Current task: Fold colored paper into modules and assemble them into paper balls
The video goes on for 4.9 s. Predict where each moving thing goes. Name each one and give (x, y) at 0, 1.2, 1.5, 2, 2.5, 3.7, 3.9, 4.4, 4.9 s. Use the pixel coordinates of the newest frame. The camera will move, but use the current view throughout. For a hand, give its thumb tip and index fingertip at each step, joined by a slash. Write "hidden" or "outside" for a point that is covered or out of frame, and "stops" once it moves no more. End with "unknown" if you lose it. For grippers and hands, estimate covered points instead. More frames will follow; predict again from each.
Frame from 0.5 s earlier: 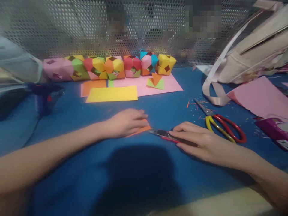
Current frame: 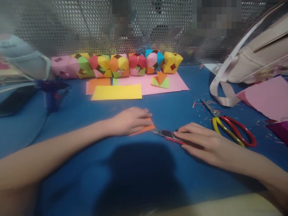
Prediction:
utility knife with red cord: (174, 137) (168, 138) (168, 137) (165, 137) (163, 138) (159, 139) (158, 138) (152, 142) (155, 142)
orange folded paper triangle: (144, 127) (143, 128) (144, 128) (143, 128) (143, 128) (143, 128) (143, 128) (143, 128) (139, 124)
left hand: (145, 128)/(151, 124) (147, 127)/(151, 127) (147, 128)/(151, 127) (147, 127)/(152, 127) (146, 127)/(152, 127) (146, 127)/(151, 127) (146, 127)/(151, 127) (146, 126)/(152, 126) (137, 117)/(150, 109)
right hand: (184, 145)/(170, 139) (179, 145)/(166, 140) (177, 145)/(165, 140) (175, 144)/(162, 139) (172, 145)/(159, 140) (165, 145)/(156, 141) (166, 145)/(155, 141) (164, 150)/(154, 145) (150, 126)/(145, 122)

